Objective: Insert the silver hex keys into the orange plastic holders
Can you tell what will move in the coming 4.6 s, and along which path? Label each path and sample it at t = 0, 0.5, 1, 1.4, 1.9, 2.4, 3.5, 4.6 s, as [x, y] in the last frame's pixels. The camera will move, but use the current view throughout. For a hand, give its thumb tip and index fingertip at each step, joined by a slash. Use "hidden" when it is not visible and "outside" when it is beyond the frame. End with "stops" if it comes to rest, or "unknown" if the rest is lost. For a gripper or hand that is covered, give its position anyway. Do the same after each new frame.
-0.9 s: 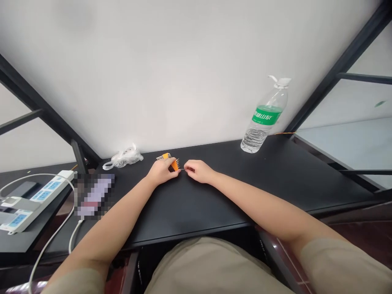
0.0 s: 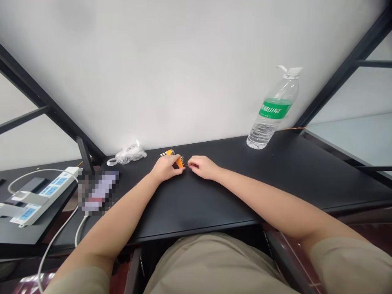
orange hex key holder: [179, 163] [179, 162] [189, 161] [199, 151] [210, 150] [220, 149] stops
orange hex key holder: [169, 153] [169, 153] [169, 153] [170, 153] [179, 160] [188, 165] stops
left hand: [183, 168]/[182, 158] [183, 168]/[181, 158] [193, 169]/[193, 161] [180, 157]/[175, 144] [184, 167]/[183, 157] [194, 174]/[191, 165] [192, 173]/[191, 164] [193, 172]/[191, 168]
right hand: [193, 166]/[191, 168] [193, 166]/[191, 168] [189, 166]/[189, 155] [197, 157]/[196, 152] [206, 155]/[203, 148] [190, 170]/[195, 172] stops

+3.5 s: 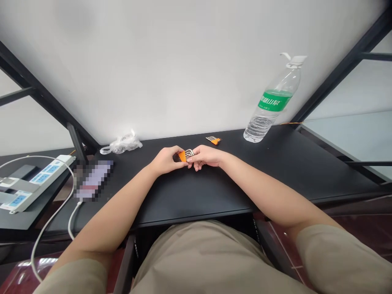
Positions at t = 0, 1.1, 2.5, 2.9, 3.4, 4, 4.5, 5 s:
orange hex key holder: [183, 156] [182, 155] [178, 157] [179, 155] [177, 158] [174, 158] [176, 161] [173, 159]
left hand: [187, 164]/[186, 155] [187, 163]/[185, 159] [180, 164]/[177, 161] [183, 163]/[182, 155] [182, 164]/[176, 163] [179, 165]/[179, 158] [181, 168]/[180, 163] [179, 165]/[179, 159]
right hand: [188, 161]/[188, 164] [187, 161]/[189, 162] [186, 158]/[190, 159] [188, 157]/[191, 158] [187, 157]/[191, 158] [189, 158]/[194, 160] [195, 156]/[206, 159] [194, 164]/[193, 164]

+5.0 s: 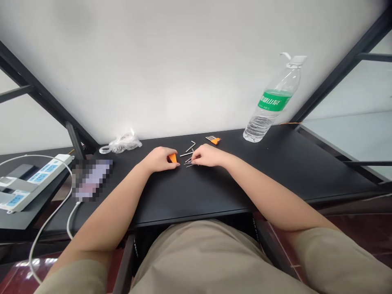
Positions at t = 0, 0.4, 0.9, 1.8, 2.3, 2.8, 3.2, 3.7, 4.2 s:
orange hex key holder: [173, 158] [174, 153] [174, 153] [178, 154] [180, 156] [179, 150] [177, 150] [174, 150] [179, 153]
large silver hex key: [190, 147] [190, 147] [195, 145] [186, 151] [187, 152] [186, 145] [178, 143] [175, 143] hidden
left hand: [179, 165]/[179, 158] [178, 161]/[176, 147] [179, 161]/[177, 150] [184, 163]/[183, 152] [185, 165]/[185, 153] [185, 158]/[183, 147] [183, 157]/[179, 143] [179, 156]/[178, 144] [183, 161]/[183, 147]
right hand: [194, 163]/[192, 164] [198, 145]/[192, 145] [203, 152]/[202, 150] [196, 153]/[195, 155] [194, 152]/[193, 155] [192, 147]/[188, 142] [193, 149]/[187, 144] [197, 156]/[196, 155] [197, 156]/[195, 155]

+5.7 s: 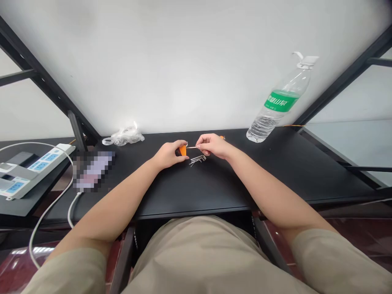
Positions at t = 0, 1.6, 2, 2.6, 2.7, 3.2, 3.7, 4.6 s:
medium silver hex key: [196, 158] [196, 158] [196, 158] [199, 153] [197, 156] [191, 151] [189, 146] [190, 147]

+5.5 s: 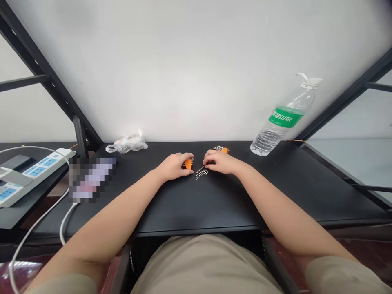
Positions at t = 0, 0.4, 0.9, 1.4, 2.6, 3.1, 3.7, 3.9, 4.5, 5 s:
medium silver hex key: [201, 169] [202, 166] [198, 164] [198, 164] [196, 159] [196, 158] hidden hidden hidden hidden
small silver hex key: [200, 173] [200, 173] [200, 173] [200, 173] [200, 173] [200, 173] [202, 169] [202, 167] [197, 161] [197, 161]
right hand: [208, 166]/[205, 167] [211, 168]/[210, 166] [206, 167]/[206, 166] [206, 166]/[206, 166] [197, 160]/[195, 155] [200, 161]/[199, 156] [210, 173]/[211, 171] [211, 173]/[212, 172] [206, 165]/[204, 167] [201, 163]/[197, 165]

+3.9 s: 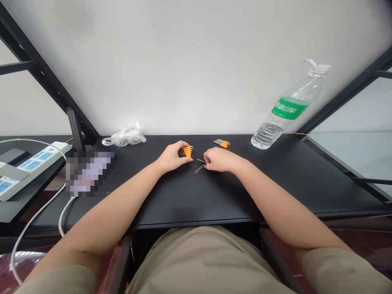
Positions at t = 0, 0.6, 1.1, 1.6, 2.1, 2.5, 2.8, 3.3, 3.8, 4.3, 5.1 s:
small silver hex key: [201, 161] [196, 155] [195, 155] hidden hidden hidden hidden hidden hidden hidden hidden
small silver hex key: [199, 169] [199, 169] [199, 169] [199, 169] [199, 169] [200, 165] [197, 155] [195, 155] [192, 154] hidden hidden
tiny silver hex key: [200, 171] [200, 171] [200, 171] [200, 171] [200, 171] [200, 171] [200, 171] [200, 171] [200, 171] [200, 171] [198, 162]
right hand: [210, 167]/[211, 166] [205, 158]/[203, 160] [200, 156]/[196, 158] [199, 157]/[197, 158] [207, 164]/[204, 166] [209, 168]/[209, 167] [205, 158]/[204, 159] [200, 155]/[198, 160] [197, 155]/[194, 158] [198, 160]/[196, 161] [205, 161]/[205, 161]

